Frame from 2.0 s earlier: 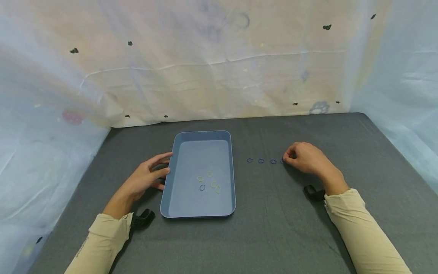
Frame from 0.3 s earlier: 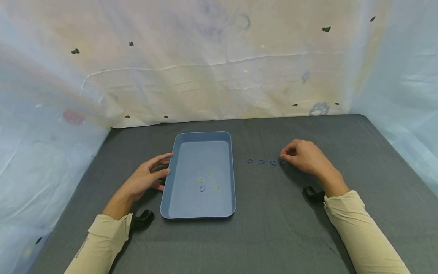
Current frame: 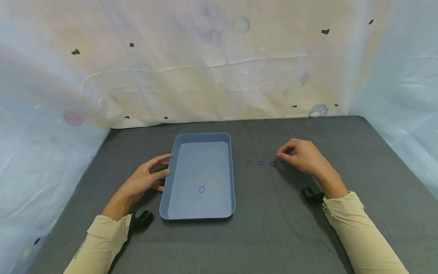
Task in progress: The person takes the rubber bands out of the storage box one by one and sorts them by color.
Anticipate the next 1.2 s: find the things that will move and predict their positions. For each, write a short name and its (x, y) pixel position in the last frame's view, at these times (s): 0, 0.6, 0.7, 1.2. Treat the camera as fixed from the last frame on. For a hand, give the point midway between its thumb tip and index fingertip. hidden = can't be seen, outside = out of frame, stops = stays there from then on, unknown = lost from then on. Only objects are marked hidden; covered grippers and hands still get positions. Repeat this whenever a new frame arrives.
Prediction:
right hand: (276, 156) (267, 155) (266, 155) (261, 159)

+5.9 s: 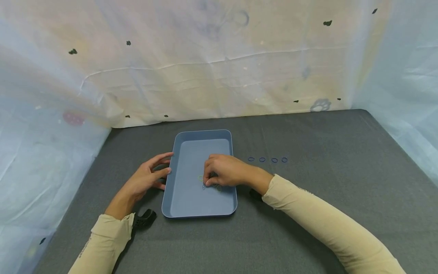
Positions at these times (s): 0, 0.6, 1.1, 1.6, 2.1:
blue rubber band: (205, 186) (209, 185) (216, 184) (225, 177) (244, 172)
right hand: (203, 187) (207, 186) (215, 183) (226, 178) (243, 172)

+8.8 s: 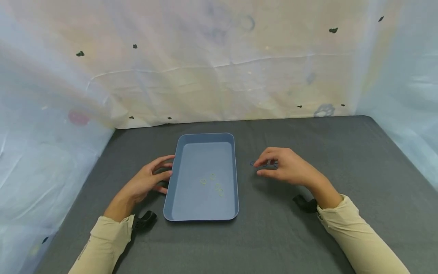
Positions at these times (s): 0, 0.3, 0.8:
right hand: (254, 172) (236, 179) (221, 187)

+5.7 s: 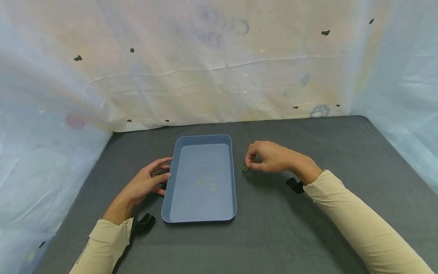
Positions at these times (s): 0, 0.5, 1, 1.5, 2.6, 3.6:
right hand: (246, 167) (251, 170) (251, 170) (249, 170) (251, 174) (237, 171)

